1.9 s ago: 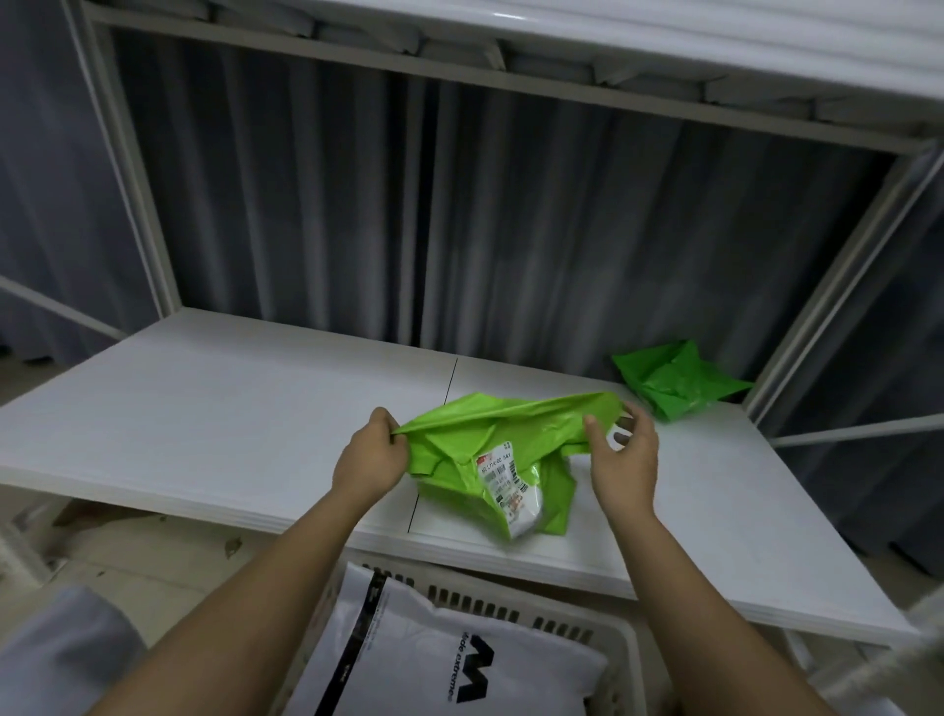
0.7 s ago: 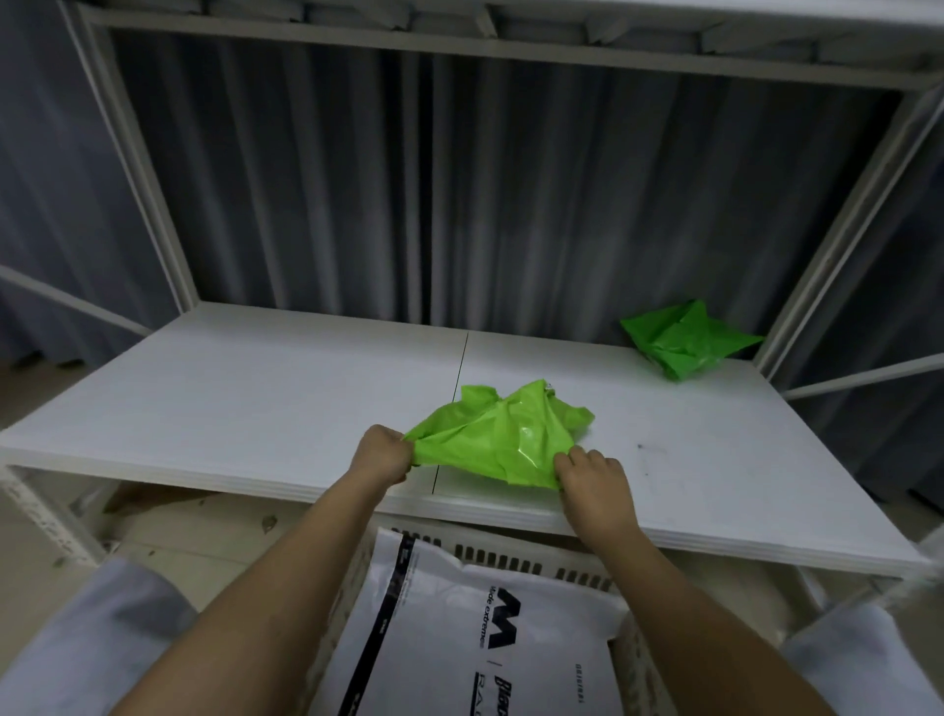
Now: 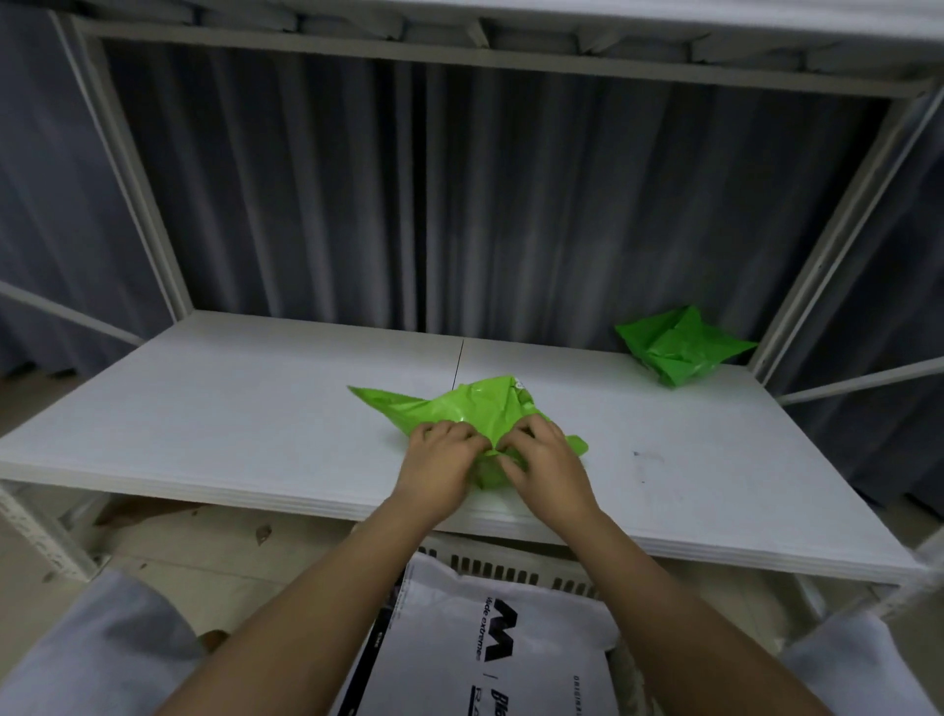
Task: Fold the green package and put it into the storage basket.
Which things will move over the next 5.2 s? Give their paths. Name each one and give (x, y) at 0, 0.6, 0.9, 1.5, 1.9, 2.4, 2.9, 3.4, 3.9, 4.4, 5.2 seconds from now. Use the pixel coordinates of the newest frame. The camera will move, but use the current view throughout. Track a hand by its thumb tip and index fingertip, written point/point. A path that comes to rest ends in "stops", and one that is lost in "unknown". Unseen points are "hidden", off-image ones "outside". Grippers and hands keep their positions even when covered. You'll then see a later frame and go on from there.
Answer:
lime green plastic mailer bag: (479, 416) (474, 435) (457, 438) (500, 424) (517, 438) (520, 422) (500, 387) (511, 449) (520, 472) (517, 491) (511, 476)
left hand: (485, 458)/(489, 437) (417, 400)/(426, 405) (382, 403)/(388, 387) (406, 343)/(404, 357) (440, 347)/(407, 306) (487, 337)/(491, 342) (422, 326)/(425, 325) (393, 458)/(424, 441) (482, 431)/(478, 411) (495, 375)/(476, 374) (448, 360)/(445, 367)
right hand: (500, 460)/(502, 452) (552, 419)/(551, 357) (522, 418)/(516, 399) (612, 392)/(612, 393) (604, 378)/(605, 378) (580, 424)/(589, 351) (617, 397)/(616, 384) (570, 509)/(563, 484) (572, 411)/(575, 398) (566, 376)/(568, 374) (601, 391)/(601, 396)

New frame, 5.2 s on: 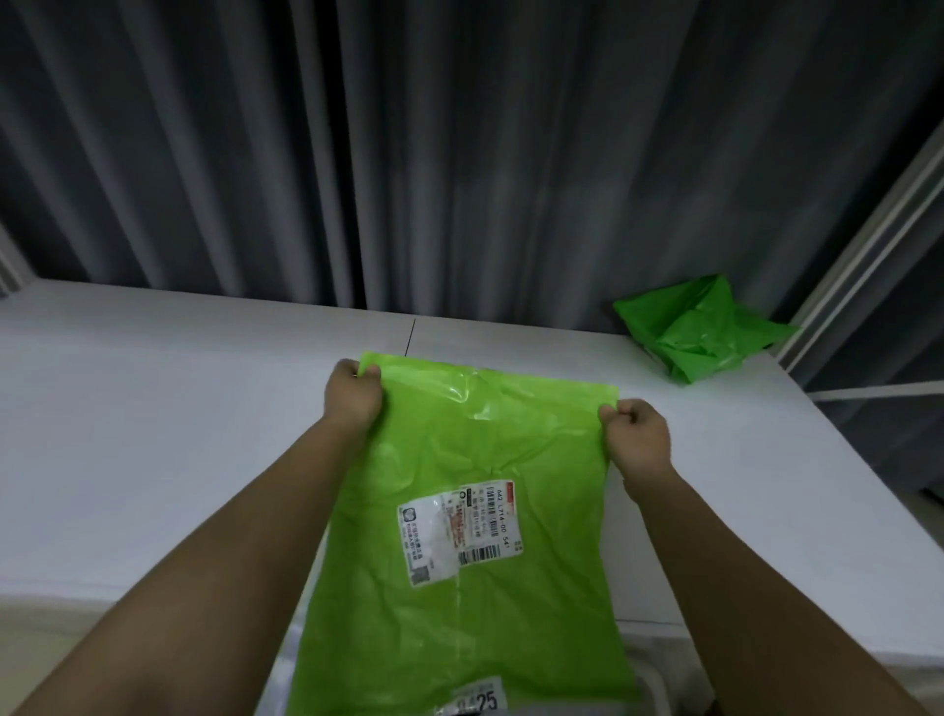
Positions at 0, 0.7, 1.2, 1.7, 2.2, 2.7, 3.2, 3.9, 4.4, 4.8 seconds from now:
lime green plastic mailer bag: (469, 539) (473, 558) (473, 557) (474, 555) (475, 508) (473, 550) (483, 577) (475, 579) (478, 571) (485, 517)
left hand: (377, 364)/(375, 373) (447, 500)/(439, 453) (445, 527)/(445, 468) (447, 522)/(444, 472) (448, 526)/(431, 478) (391, 513)/(394, 464) (416, 515)/(404, 472) (412, 511)/(415, 456) (418, 505)/(416, 454) (427, 455)/(420, 412)
right hand: (599, 408)/(600, 415) (448, 519)/(469, 459) (451, 529)/(471, 469) (451, 529)/(472, 473) (467, 479)/(505, 449) (481, 517)/(517, 530) (418, 512)/(435, 457) (481, 503)/(509, 446) (498, 502)/(524, 450) (460, 543)/(469, 480)

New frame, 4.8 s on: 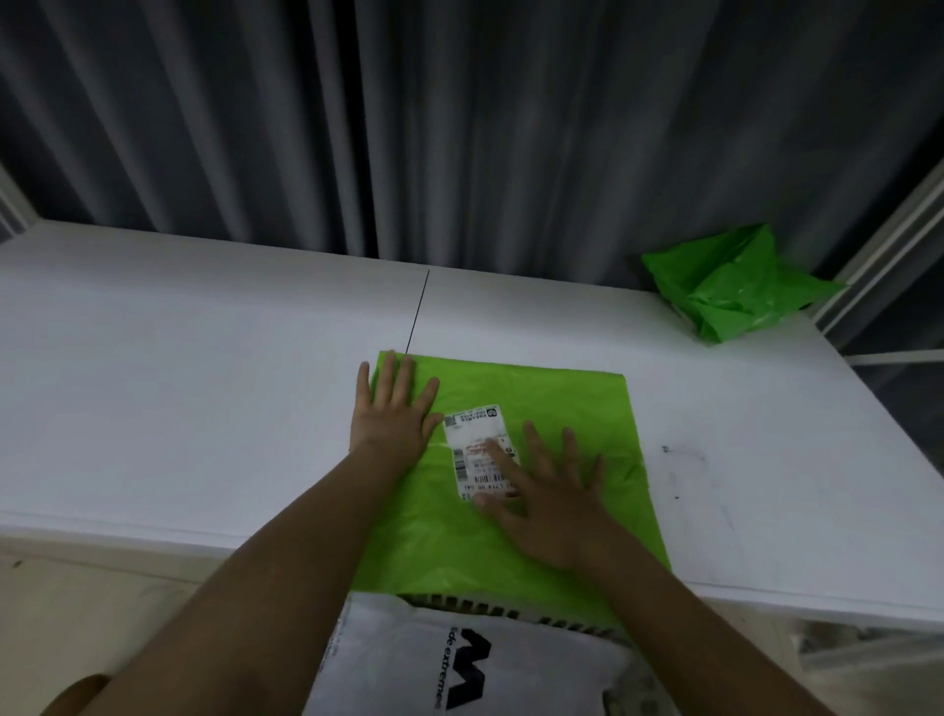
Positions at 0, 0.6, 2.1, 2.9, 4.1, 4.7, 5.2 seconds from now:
lime green plastic mailer bag: (501, 472) (485, 463) (481, 506) (478, 476) outside outside outside
left hand: (442, 409)/(435, 365) (460, 477)/(456, 430) (414, 510)/(398, 477) (465, 457)/(452, 407) (293, 627)/(290, 614) outside/(290, 714) outside/(418, 702)
right hand: (476, 497)/(486, 435) (465, 492)/(480, 441) (527, 523)/(556, 484) (469, 456)/(485, 406) (627, 695)/(641, 600) outside outside

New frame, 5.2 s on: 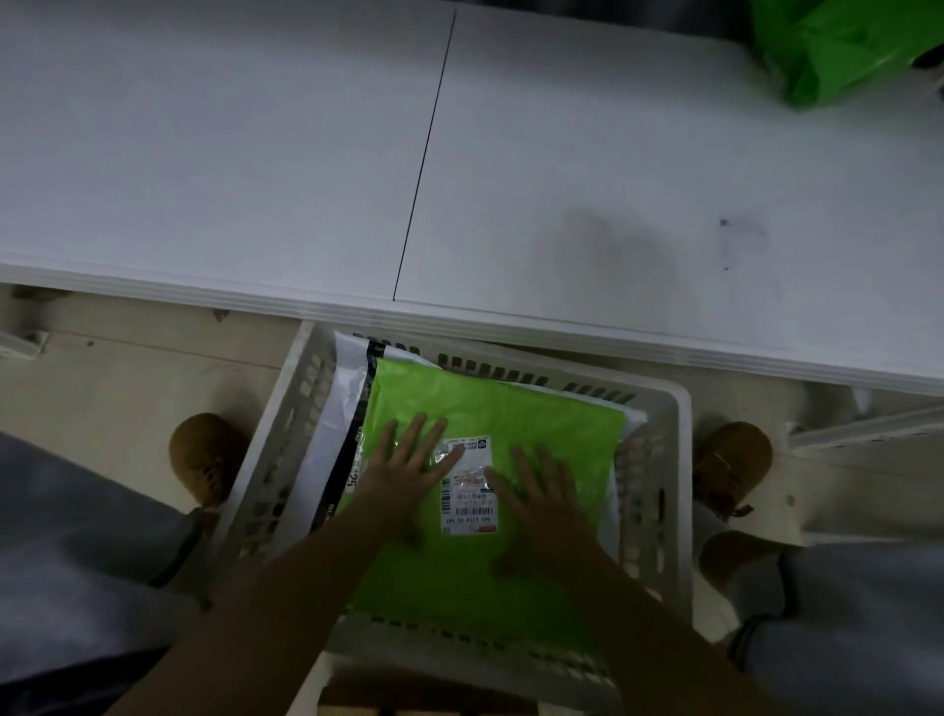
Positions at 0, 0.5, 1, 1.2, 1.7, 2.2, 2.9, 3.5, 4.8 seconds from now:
darker green plastic mailer bag: (841, 41) (841, 41) (841, 41) (841, 41) (841, 41) (841, 41) outside (729, 67) (525, 113)
left hand: (423, 540)/(457, 438) (423, 526)/(443, 449) (476, 408)/(480, 402) (538, 355)/(535, 349) (824, 107)/(813, 96) outside/(863, 3) (723, 56)/(729, 59) (674, 26)/outside outside
right hand: (491, 584)/(493, 469) (492, 552)/(490, 471) (525, 448)/(523, 433) (562, 403)/(554, 388) (801, 211)/(780, 195) (877, 107)/(851, 107) (792, 82)/(836, 27) (846, 34)/(843, 30) outside

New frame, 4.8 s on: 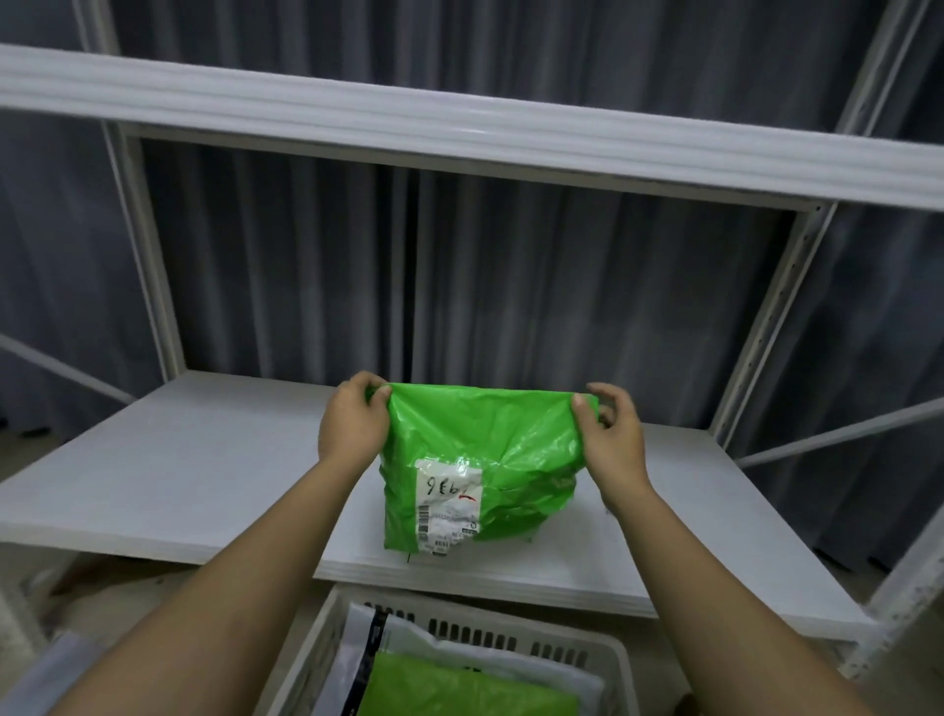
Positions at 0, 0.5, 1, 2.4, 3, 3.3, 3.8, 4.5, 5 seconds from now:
darker green plastic mailer bag: (479, 461) (472, 475) (461, 468) (467, 476) (474, 512) stops
left hand: (380, 384)/(386, 389) (401, 388)/(381, 362) (436, 501)/(422, 465) (384, 518)/(390, 502) (383, 547)/(393, 539) (441, 498)/(433, 485) (465, 493)/(463, 463) (464, 502)/(462, 472) (464, 506)/(462, 477)
right hand: (577, 395)/(582, 389) (562, 411)/(567, 402) (518, 493)/(534, 470) (542, 512)/(540, 509) (552, 583)/(542, 570) (494, 515)/(499, 499) (471, 491)/(482, 464) (466, 500)/(481, 471) (467, 504)/(481, 476)

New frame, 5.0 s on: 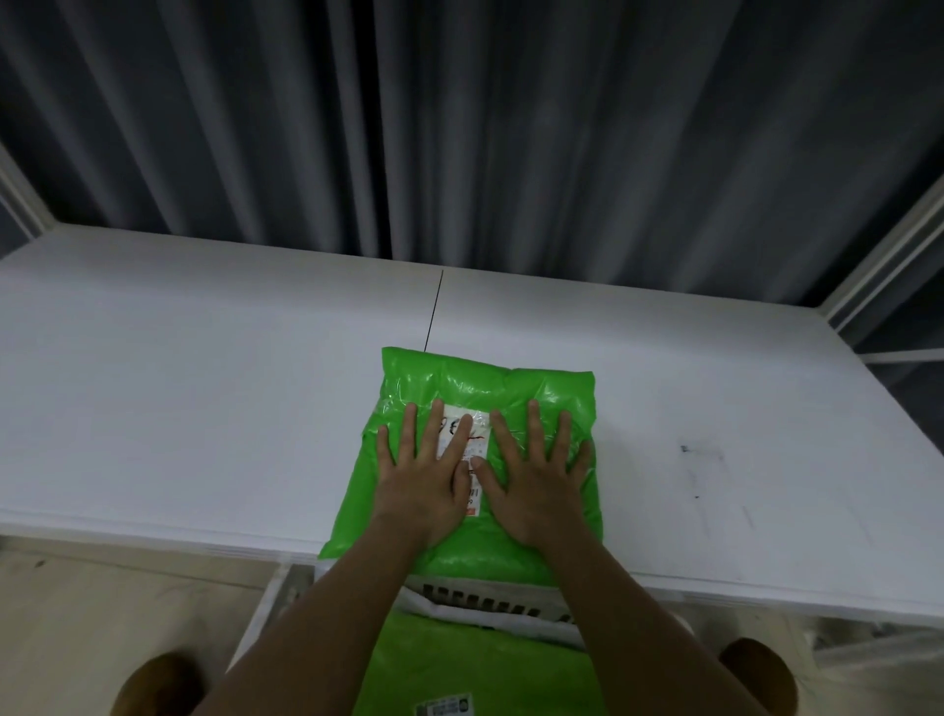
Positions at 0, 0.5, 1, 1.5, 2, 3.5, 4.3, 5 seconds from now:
darker green plastic mailer bag: (475, 462) (478, 460) (478, 463) (482, 467) (511, 493) (507, 520) (507, 512) (497, 486)
left hand: (469, 462)/(466, 407) (470, 461)/(467, 409) (472, 464)/(467, 412) (479, 466)/(460, 420) (472, 484)/(469, 438) (507, 449)/(496, 393) (505, 457)/(493, 408) (498, 425)/(477, 375)
right hand: (474, 460)/(496, 404) (475, 459)/(494, 407) (473, 459)/(494, 411) (492, 465)/(502, 412) (509, 508)/(525, 439) (512, 461)/(521, 397) (504, 454)/(518, 409) (514, 470)/(518, 418)

